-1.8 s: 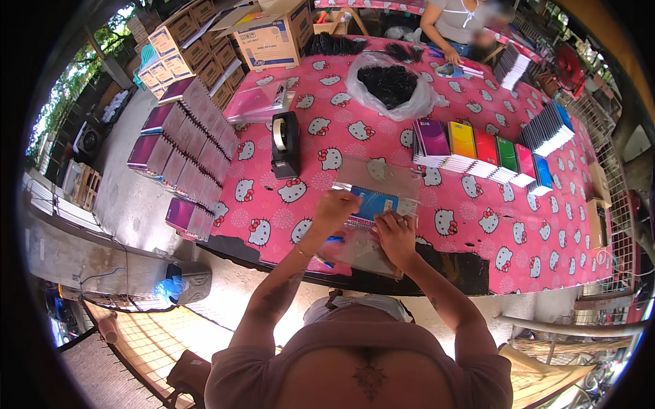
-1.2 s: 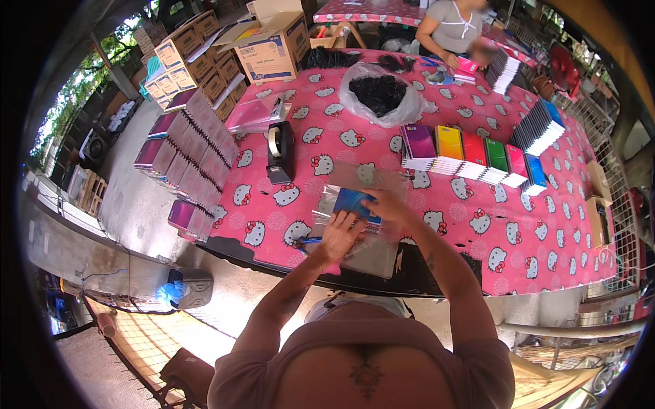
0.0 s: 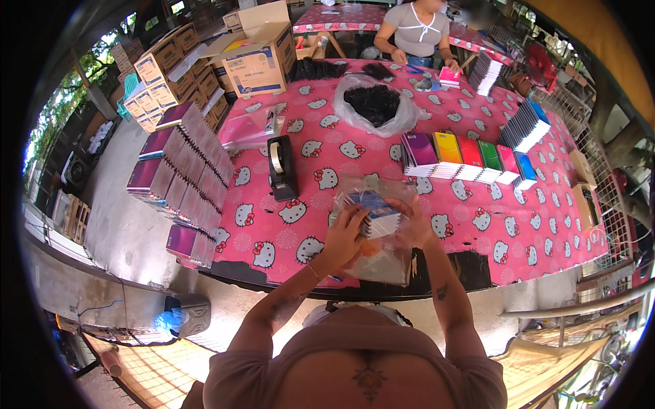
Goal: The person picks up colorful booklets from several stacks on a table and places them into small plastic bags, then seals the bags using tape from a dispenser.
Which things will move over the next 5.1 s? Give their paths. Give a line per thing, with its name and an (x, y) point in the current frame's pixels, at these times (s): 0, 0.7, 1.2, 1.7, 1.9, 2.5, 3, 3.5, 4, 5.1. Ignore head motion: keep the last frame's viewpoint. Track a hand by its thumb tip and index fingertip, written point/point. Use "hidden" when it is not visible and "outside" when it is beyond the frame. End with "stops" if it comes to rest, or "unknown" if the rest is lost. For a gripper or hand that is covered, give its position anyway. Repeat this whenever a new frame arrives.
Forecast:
stack of spiral booklets with blue cover: (375, 214) (362, 224) (361, 225) (361, 223) (358, 226) (360, 231) (364, 230) (374, 234) (380, 249) (378, 248)
yellow spiral booklet: hidden hidden hidden hidden hidden hidden hidden hidden (351, 232) (360, 220)
purple spiral booklet: hidden hidden hidden hidden hidden hidden hidden hidden (351, 219) (339, 189)
clear plastic wrapper: (372, 213) (368, 231) (371, 234) (367, 231) (366, 234) (368, 235) (370, 240) stops
left hand: (362, 235)/(363, 211) (376, 264)/(378, 253) (377, 261)/(378, 254) (376, 261)/(377, 255) (376, 262)/(375, 258) (315, 270)/(315, 264) (350, 232)/(346, 237) (371, 249)/(360, 232) (342, 235)/(343, 228) (333, 194)/(325, 187)
right hand: (408, 197)/(387, 202) (374, 238)/(374, 235) (371, 230)/(373, 226) (366, 233)/(365, 230) (373, 217)/(373, 216) (409, 210)/(408, 203) (365, 225)/(367, 222) (383, 243)/(382, 214) (388, 261)/(388, 226) (384, 261)/(389, 228)

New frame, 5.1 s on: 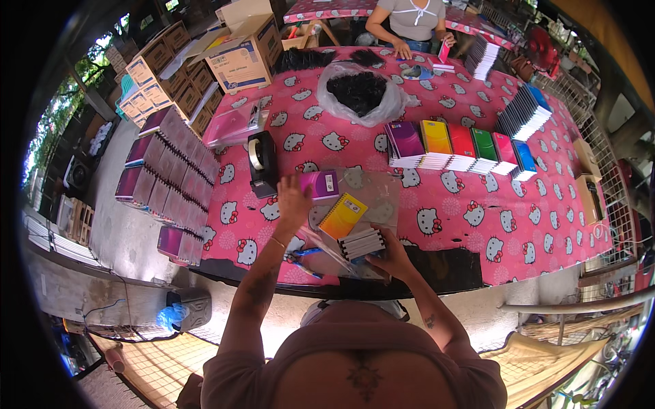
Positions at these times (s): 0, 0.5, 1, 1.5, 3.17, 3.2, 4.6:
stack of spiral booklets with blue cover: (362, 244) (362, 243) (361, 245) (362, 244) (361, 239) (361, 239) (335, 204)
yellow spiral booklet: (343, 216) (359, 215) (361, 226) (350, 222) (358, 226) (358, 225) hidden
purple spiral booklet: (318, 184) (308, 173) (308, 173) (308, 173) (346, 218) (347, 219) hidden
clear plastic wrapper: (349, 237) (349, 237) (349, 237) (349, 237) (349, 237) (349, 237) (365, 232)
left hand: (316, 189)/(307, 181) (359, 212)/(359, 197) (360, 229)/(366, 219) (339, 234)/(348, 219) (331, 225)/(335, 214) (333, 233)/(337, 220) (329, 187)/(319, 194)
right hand: (368, 258)/(373, 224) (368, 257)/(379, 218) (366, 258)/(374, 219) (363, 258)/(371, 230) (356, 255)/(378, 214) (355, 256)/(377, 213) (374, 249)/(388, 215)

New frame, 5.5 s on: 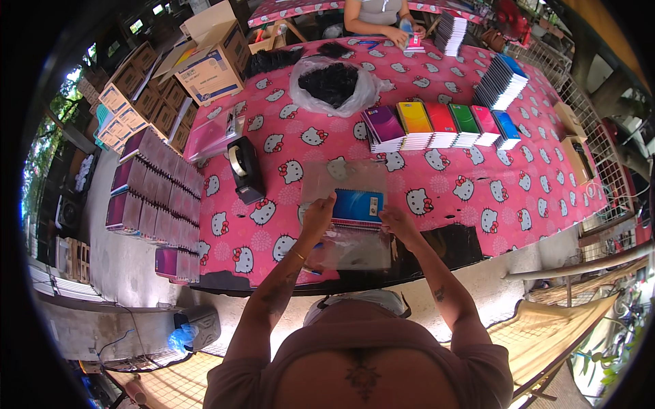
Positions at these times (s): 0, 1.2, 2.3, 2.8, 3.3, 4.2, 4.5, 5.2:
left hand: (333, 194)/(329, 207) (325, 196)/(324, 200) (361, 170)/(360, 168) (352, 190)/(355, 185) (354, 201)/(357, 195) (344, 218)/(353, 208) (342, 229)/(352, 211) (304, 216)/(298, 205)
right hand: (378, 213)/(381, 208) (344, 247)/(349, 224) (340, 243)/(342, 223) (335, 241)/(340, 217) (336, 238)/(344, 215) (357, 229)/(361, 206) (360, 231)/(358, 207) (365, 204)/(363, 196)

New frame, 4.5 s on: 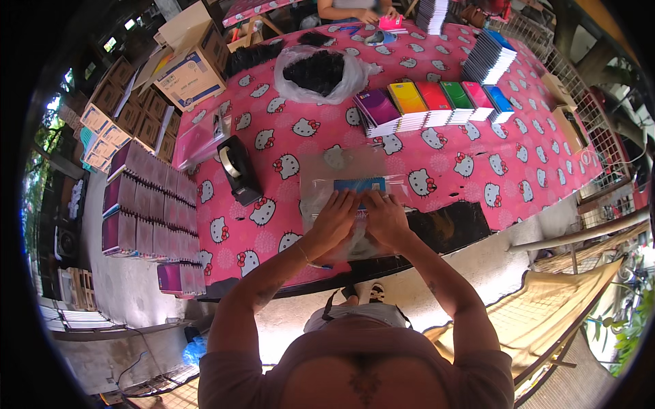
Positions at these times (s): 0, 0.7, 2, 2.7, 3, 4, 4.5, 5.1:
stack of spiral booklets with blue cover: (359, 194) (361, 197) (354, 199) (356, 188) (348, 203) (351, 204) (352, 205) (346, 201)
purple spiral booklet: hidden hidden hidden (358, 205) (354, 221) (349, 223) (351, 224) (348, 219)
clear plastic wrapper: (358, 200) (362, 202) (352, 202) (355, 189) (348, 205) (345, 207) (347, 206) (344, 200)
left hand: (349, 219)/(357, 199) (309, 209)/(302, 199) (356, 200)/(341, 206) (337, 200)/(335, 184) (337, 221)/(327, 190) (239, 194)/(236, 196) (244, 203)/(241, 200) (325, 197)/(329, 191)
right hand: (368, 219)/(362, 195) (370, 191)/(367, 183) (373, 209)/(364, 193) (369, 153)/(362, 164) (362, 213)/(356, 176) (346, 211)/(339, 193) (344, 217)/(338, 195) (363, 206)/(367, 174)

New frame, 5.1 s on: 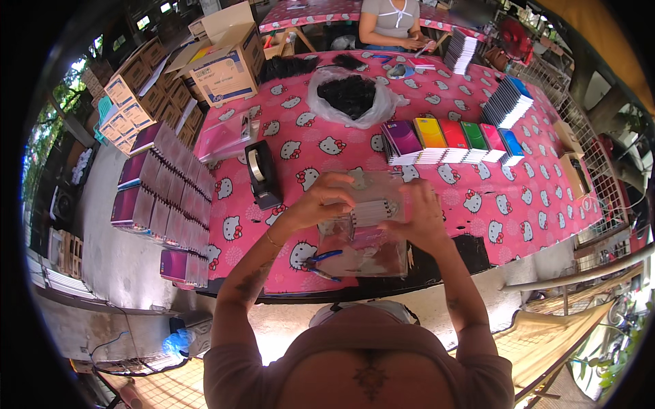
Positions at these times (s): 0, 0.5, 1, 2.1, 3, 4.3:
left hand: (351, 212)/(355, 207) (382, 205)/(381, 180) (358, 220)/(361, 198) (271, 187)/(256, 187) (371, 204)/(364, 197) (313, 196)/(309, 189)
right hand: (384, 225)/(393, 198) (375, 244)/(371, 225) (373, 219)/(368, 198) (374, 215)/(379, 201) (375, 215)/(383, 189) (393, 201)/(389, 189)

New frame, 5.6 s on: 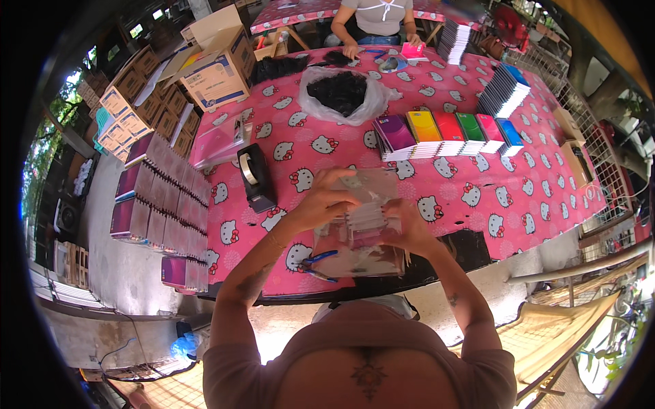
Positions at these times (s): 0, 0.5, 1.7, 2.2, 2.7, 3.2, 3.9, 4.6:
left hand: (353, 212)/(357, 207) (369, 212)/(369, 192) (323, 215)/(326, 205) (353, 225)/(367, 213) (367, 223)/(366, 217) (347, 216)/(344, 197) (357, 216)/(353, 199) (249, 201)/(247, 199)
right hand: (380, 241)/(379, 212) (369, 245)/(359, 225) (375, 214)/(366, 205) (366, 223)/(359, 202) (374, 207)/(361, 191) (362, 211)/(354, 192) (370, 215)/(371, 196) (366, 210)/(367, 199)

